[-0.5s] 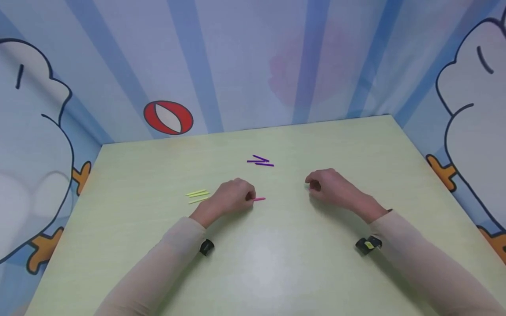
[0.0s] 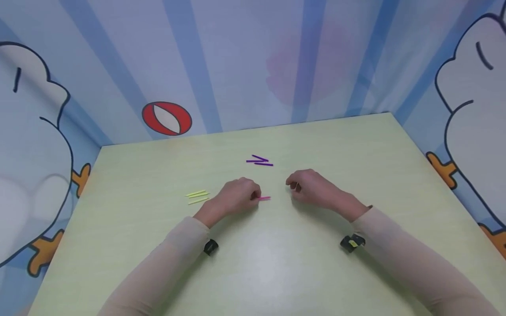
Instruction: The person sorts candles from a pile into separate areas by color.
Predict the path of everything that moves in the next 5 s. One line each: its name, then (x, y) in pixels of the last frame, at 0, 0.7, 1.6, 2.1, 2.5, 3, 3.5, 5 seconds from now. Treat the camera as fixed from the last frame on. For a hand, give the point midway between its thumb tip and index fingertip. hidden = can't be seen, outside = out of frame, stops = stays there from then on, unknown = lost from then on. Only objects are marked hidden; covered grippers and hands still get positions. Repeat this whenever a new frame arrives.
pink candle: (263, 199) (271, 199) (271, 196) (276, 197) (290, 196) (305, 192) (312, 190) (316, 196)
left hand: (257, 197) (265, 197) (262, 196) (267, 197) (279, 195) (291, 192) (297, 190) (301, 193)
right hand: (287, 187) (273, 197) (277, 194) (282, 198) (294, 194) (307, 193) (313, 189) (318, 193)

